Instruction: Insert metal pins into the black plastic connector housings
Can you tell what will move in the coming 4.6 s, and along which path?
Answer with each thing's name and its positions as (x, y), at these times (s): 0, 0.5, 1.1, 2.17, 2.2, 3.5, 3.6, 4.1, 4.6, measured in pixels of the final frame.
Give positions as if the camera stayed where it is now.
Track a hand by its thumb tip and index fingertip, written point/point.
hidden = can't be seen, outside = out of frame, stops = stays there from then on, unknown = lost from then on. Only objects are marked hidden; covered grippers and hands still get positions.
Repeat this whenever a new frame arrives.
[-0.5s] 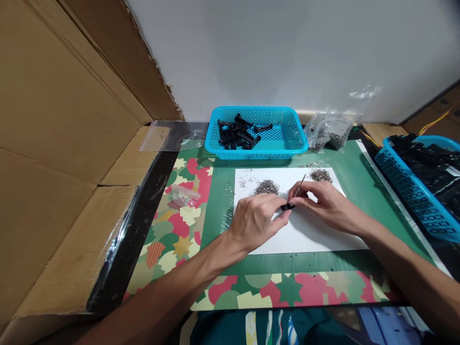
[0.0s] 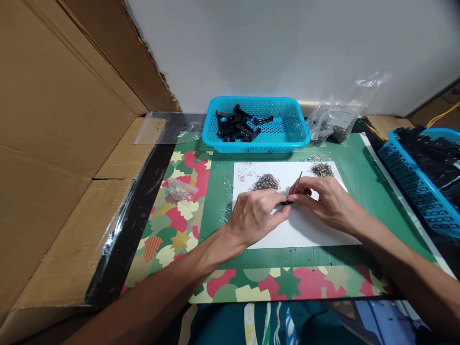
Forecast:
black plastic connector housing: (285, 201) (289, 195) (294, 182) hidden hidden hidden hidden hidden hidden
black plastic connector housing: hidden hidden hidden hidden hidden (246, 113) (263, 128) (276, 196) (274, 206)
thin metal pick tool: (297, 184) (309, 172) hidden hidden hidden hidden hidden hidden hidden
left hand: (287, 205)/(285, 205) (284, 200)/(286, 195) (282, 191)/(284, 183) (251, 123)/(248, 124) (253, 124)/(249, 124) (251, 92)/(253, 97) (269, 108)/(270, 110) (288, 181)/(290, 172) (287, 180)/(289, 175)
right hand: (291, 194)/(292, 201) (298, 181)/(299, 189) (307, 178)/(298, 178) (369, 151)/(357, 159) (351, 155)/(343, 163) (304, 177)/(304, 180) (309, 178)/(307, 181) (310, 185)/(309, 184) (303, 203)/(305, 204)

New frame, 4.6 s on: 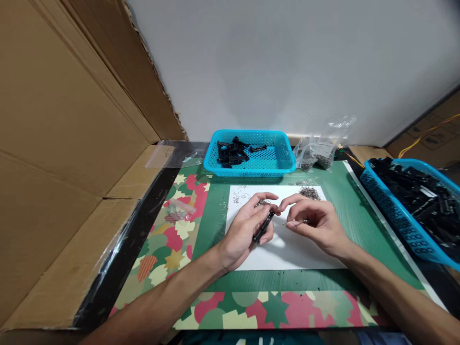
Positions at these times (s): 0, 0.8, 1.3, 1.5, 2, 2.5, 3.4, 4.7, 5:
black plastic connector housing: (263, 227) (273, 237) (288, 217) (290, 210) (288, 205) (291, 208) (276, 224) (273, 233) (273, 232)
thin metal pick tool: hidden (294, 233) (318, 218) (315, 216) (308, 230) (303, 229) (298, 245) (300, 260) (298, 255)
left hand: (274, 204)/(278, 199) (279, 209)/(291, 206) (275, 210)/(291, 229) (281, 215)/(288, 223) (285, 216)/(283, 214) (287, 219)/(287, 213) (277, 204)/(264, 224) (280, 208)/(273, 232) (280, 206)/(271, 227)
right hand: (287, 225)/(290, 226) (290, 232)/(287, 239) (307, 213)/(308, 220) (305, 214)/(305, 217) (296, 220)/(293, 223) (296, 220)/(291, 223) (296, 232)/(291, 240) (290, 249)/(280, 255) (286, 250)/(282, 255)

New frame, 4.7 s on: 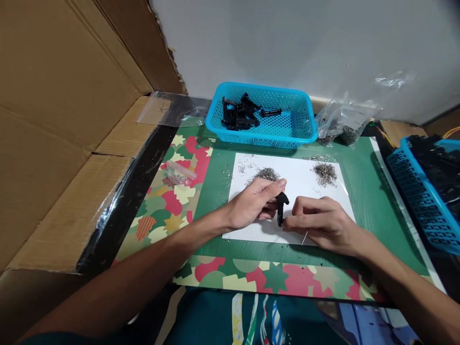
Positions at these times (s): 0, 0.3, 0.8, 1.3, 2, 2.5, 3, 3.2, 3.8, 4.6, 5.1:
black plastic connector housing: (280, 207) (280, 206) (279, 199) (285, 191) (292, 194) (292, 192) (296, 195) stops
thin metal pick tool: (305, 237) (305, 232) (306, 233) (306, 216) (324, 160) (333, 165) (327, 171) (324, 172) stops
left hand: (294, 180)/(279, 206) (293, 178)/(277, 201) (286, 170)/(270, 195) (288, 171)/(273, 196) (292, 192)/(287, 210) (290, 189)/(285, 209) (294, 189)/(286, 211) (294, 189)/(287, 211) (292, 192)/(287, 213) (292, 191)/(288, 215) (292, 187)/(285, 212)
right hand: (294, 224)/(283, 230) (292, 225)/(285, 230) (296, 220)/(285, 222) (296, 205)/(292, 207) (335, 158)/(320, 178) (317, 166)/(312, 182) (307, 173)/(312, 185) (307, 177)/(311, 186) (305, 179)/(310, 189) stops

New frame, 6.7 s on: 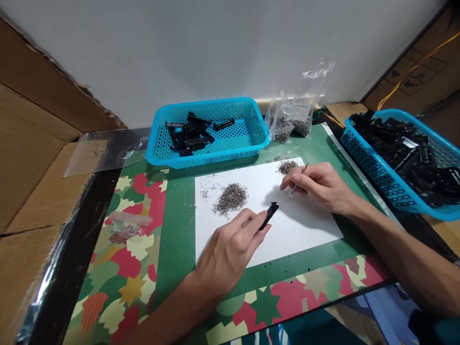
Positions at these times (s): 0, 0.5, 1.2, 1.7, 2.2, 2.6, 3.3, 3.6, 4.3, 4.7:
black plastic connector housing: (268, 216) (270, 214) (267, 214) (243, 202) (251, 198) (250, 199) (205, 176) (199, 181) (236, 197) (252, 199)
thin metal pick tool: (300, 178) (297, 187) hidden hidden hidden hidden hidden hidden hidden hidden
left hand: (265, 228)/(271, 217) (267, 227)/(272, 215) (266, 224)/(270, 211) (250, 206)/(250, 207) (259, 211)/(257, 198) (258, 212)/(258, 196) (219, 190)/(216, 174) (212, 192)/(213, 180) (245, 205)/(246, 207) (254, 215)/(256, 212)
right hand: (289, 176)/(290, 196) (280, 192)/(286, 209) (313, 161)/(316, 188) (285, 194)/(282, 192) (283, 191)/(287, 193) (279, 195)/(286, 200) (252, 207)/(251, 207) (242, 216)/(246, 214) (256, 209)/(257, 209) (259, 211)/(252, 211)

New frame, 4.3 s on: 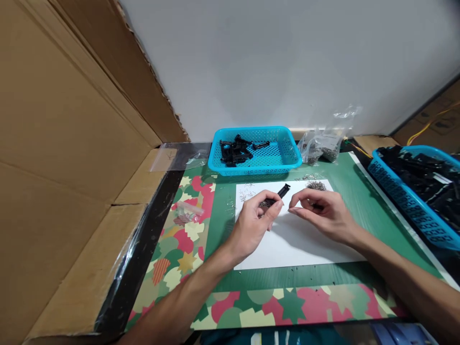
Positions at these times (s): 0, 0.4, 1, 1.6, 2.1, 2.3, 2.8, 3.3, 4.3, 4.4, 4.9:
black plastic connector housing: (277, 196) (290, 200) (296, 201) (286, 198) (283, 196) (282, 191) (288, 194) (287, 195) (292, 200) (292, 201) (295, 213)
left hand: (285, 202)/(283, 206) (293, 210)/(291, 212) (294, 208)/(289, 216) (290, 208)/(287, 214) (286, 209)/(287, 213) (279, 203)/(284, 202) (289, 210)/(287, 191) (288, 212)/(287, 193) (291, 209)/(283, 190) (291, 212)/(280, 195) (287, 220)/(289, 213)
right hand: (291, 209)/(291, 210) (296, 209)/(289, 209) (302, 211)/(290, 212) (295, 209)/(290, 210) (292, 209)/(289, 211) (296, 207)/(293, 209) (298, 209)/(294, 213) (297, 212)/(293, 214) (297, 204)/(293, 208) (296, 204)/(293, 207) (321, 190)/(294, 198)

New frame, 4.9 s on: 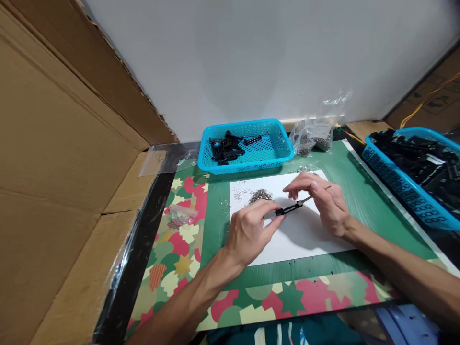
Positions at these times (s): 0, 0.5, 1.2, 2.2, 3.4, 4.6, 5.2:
black plastic connector housing: hidden hidden hidden hidden hidden (248, 168) (275, 189)
thin metal pick tool: (308, 198) (295, 198) (293, 204) (329, 166) hidden hidden hidden
left hand: (282, 216)/(283, 208) (283, 220)/(287, 215) (281, 222)/(285, 223) (278, 213)/(282, 206) (257, 193)/(268, 194) (241, 184)/(226, 165) (280, 207)/(284, 199)
right hand: (312, 183)/(286, 193) (285, 194)/(296, 214) (283, 199)/(291, 216) (322, 160)/(321, 184) outside (253, 165)/(251, 169) (307, 199)/(307, 196)

